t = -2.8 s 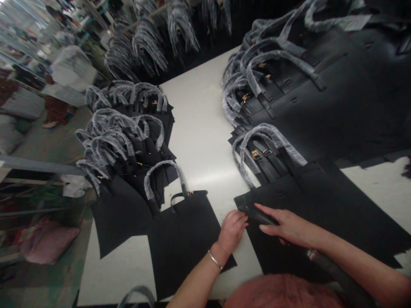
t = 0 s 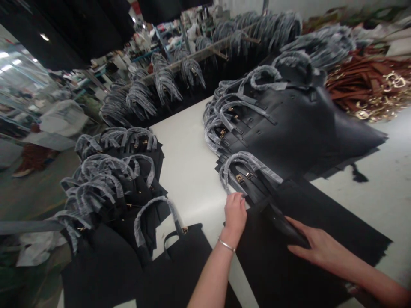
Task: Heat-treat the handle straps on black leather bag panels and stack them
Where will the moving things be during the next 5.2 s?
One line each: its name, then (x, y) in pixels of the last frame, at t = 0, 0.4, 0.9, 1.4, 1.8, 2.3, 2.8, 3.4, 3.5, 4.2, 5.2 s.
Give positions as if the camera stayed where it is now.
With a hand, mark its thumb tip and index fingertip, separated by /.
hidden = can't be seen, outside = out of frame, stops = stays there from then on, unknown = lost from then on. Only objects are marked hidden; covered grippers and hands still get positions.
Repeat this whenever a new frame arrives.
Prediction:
black heat nozzle with hose: (290, 232) (299, 236) (313, 232) (310, 242) (306, 237) (298, 242) (308, 241) (325, 253) (323, 252) (316, 240) outside
black leather bag panel with handle: (302, 248) (306, 246) (320, 257) (308, 263) (299, 268) (289, 264) (291, 264) (291, 264) (291, 264) (291, 261) (294, 256)
left hand: (243, 200)/(246, 196) (244, 184)/(245, 186) (250, 193)/(248, 194) (282, 262)/(274, 263) (261, 230)/(256, 236) (255, 231)/(253, 227) (271, 238)/(270, 239) (280, 239)/(274, 237) (279, 239)/(274, 237) (274, 234)/(273, 228) (277, 197)/(272, 204)
right hand: (290, 244)/(283, 219) (305, 250)/(290, 221) (315, 244)/(304, 215) (312, 255)/(297, 225) (304, 251)/(294, 222) (298, 257)/(284, 229) (305, 254)/(291, 226) (325, 269)/(306, 237) (322, 267)/(303, 235) (309, 253)/(295, 225) outside

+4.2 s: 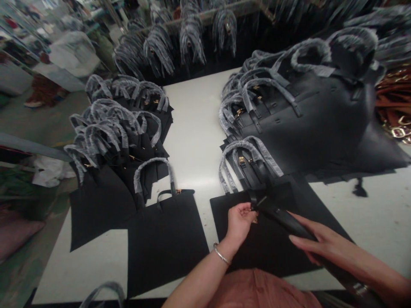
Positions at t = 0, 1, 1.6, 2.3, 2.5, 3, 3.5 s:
black heat nozzle with hose: (294, 225) outside outside (341, 232) (333, 218) (317, 229) (307, 225)
black leather bag panel with handle: (265, 235) (263, 233) (330, 257) (281, 241) (279, 238) stops
left hand: (258, 213)/(258, 208) (271, 185)/(264, 190) (284, 174)/(283, 187) (288, 235)/(292, 224) (289, 236)/(292, 224) (289, 239)/(292, 229) (289, 239)/(293, 231)
right hand: (284, 232)/(279, 211) (407, 288)/(403, 274) outside (330, 231)/(320, 222) (323, 216)/(315, 207) (311, 232)/(304, 216) (301, 227)/(294, 211)

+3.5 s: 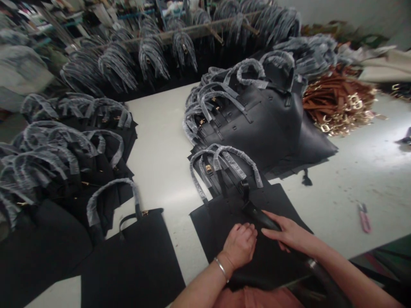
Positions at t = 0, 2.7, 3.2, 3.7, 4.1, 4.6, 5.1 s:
black heat nozzle with hose: (267, 223) hidden hidden hidden (253, 202) (253, 194) (218, 214)
left hand: (256, 241)/(259, 231) outside unknown

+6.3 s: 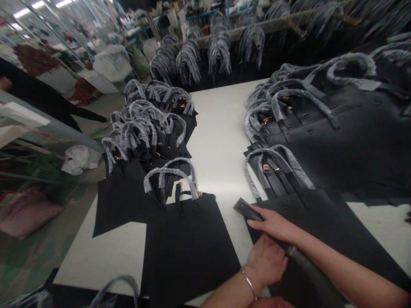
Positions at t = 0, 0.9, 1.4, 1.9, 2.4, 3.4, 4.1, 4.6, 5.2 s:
black heat nozzle with hose: (257, 217) (270, 232) (270, 232) (254, 215) (318, 239) (338, 237) (327, 242) (327, 247) (331, 238)
black leather bag panel with handle: (308, 240) (311, 239) (310, 236) (310, 236) (305, 242) (325, 248) (314, 252) (310, 252) (307, 253)
left hand: (291, 261)/(288, 248) (246, 209)/(244, 210) (234, 201)/(236, 205) (253, 237)/(257, 235) (269, 183)/(273, 184) (280, 202)/(277, 202) (279, 216)/(279, 213) (290, 232)/(280, 217) (293, 230)/(281, 215)
right hand: (252, 221)/(251, 205) (265, 237)/(261, 218) (266, 235)/(263, 218) (251, 218)/(254, 201) (312, 241)/(311, 221) (333, 241)/(322, 219) (320, 243)/(302, 220) (328, 256)/(310, 229) (327, 245)/(312, 222)

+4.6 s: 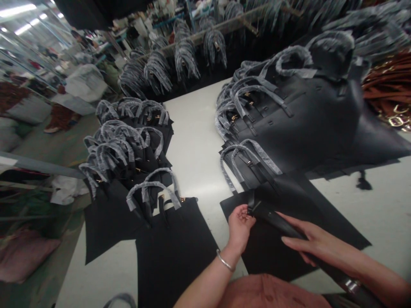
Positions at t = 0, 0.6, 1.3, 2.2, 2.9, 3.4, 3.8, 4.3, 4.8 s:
black heat nozzle with hose: (284, 226) (285, 217) (338, 234) (308, 204) (354, 196) (373, 221) (390, 244) (326, 219) (308, 213)
black leather bag panel with handle: (279, 233) (278, 234) (276, 229) (278, 237) (283, 236) (307, 244) (287, 241) stops
left hand: (257, 219)/(250, 207) (259, 217)/(251, 205) (268, 187)/(266, 176) (274, 188)/(276, 186) (276, 188)/(278, 186) (316, 192)/(301, 197) (251, 188)/(252, 186) (282, 236)/(284, 222) (283, 237)/(285, 222)
right hand: (280, 234)/(274, 213) (278, 224)/(274, 206) (327, 235)/(329, 218) (300, 205)/(295, 193) (336, 187)/(332, 182) unknown

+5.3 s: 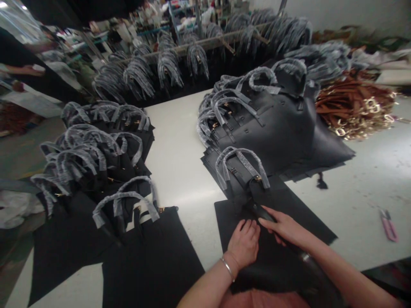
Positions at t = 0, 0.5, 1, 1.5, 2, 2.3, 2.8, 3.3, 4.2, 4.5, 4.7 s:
black heat nozzle with hose: (266, 217) (260, 213) (250, 229) (281, 224) (288, 222) (281, 221) (282, 223) (270, 196) (259, 199) (248, 219) (239, 213)
black leather bag panel with handle: (265, 244) (265, 244) (265, 244) (267, 243) (261, 241) (255, 245) (156, 266) (140, 279) stops
left hand: (259, 242)/(261, 227) (259, 245)/(262, 236) (260, 249)/(263, 245) (239, 215)/(236, 206) (236, 215)/(227, 202) (215, 213)/(214, 205) (139, 230)/(134, 224) (246, 236)/(250, 224) (247, 238)/(251, 226) (250, 242)/(256, 234) (250, 242)/(256, 234)
right hand: (261, 220)/(259, 208) (257, 217)/(256, 204) (242, 231)/(240, 215) (273, 227)/(273, 209) (280, 228)/(283, 211) (273, 227)/(276, 210) (274, 223)/(275, 211) (260, 194)/(260, 194) (253, 203)/(253, 193) (243, 221)/(242, 209) (235, 216)/(235, 207)

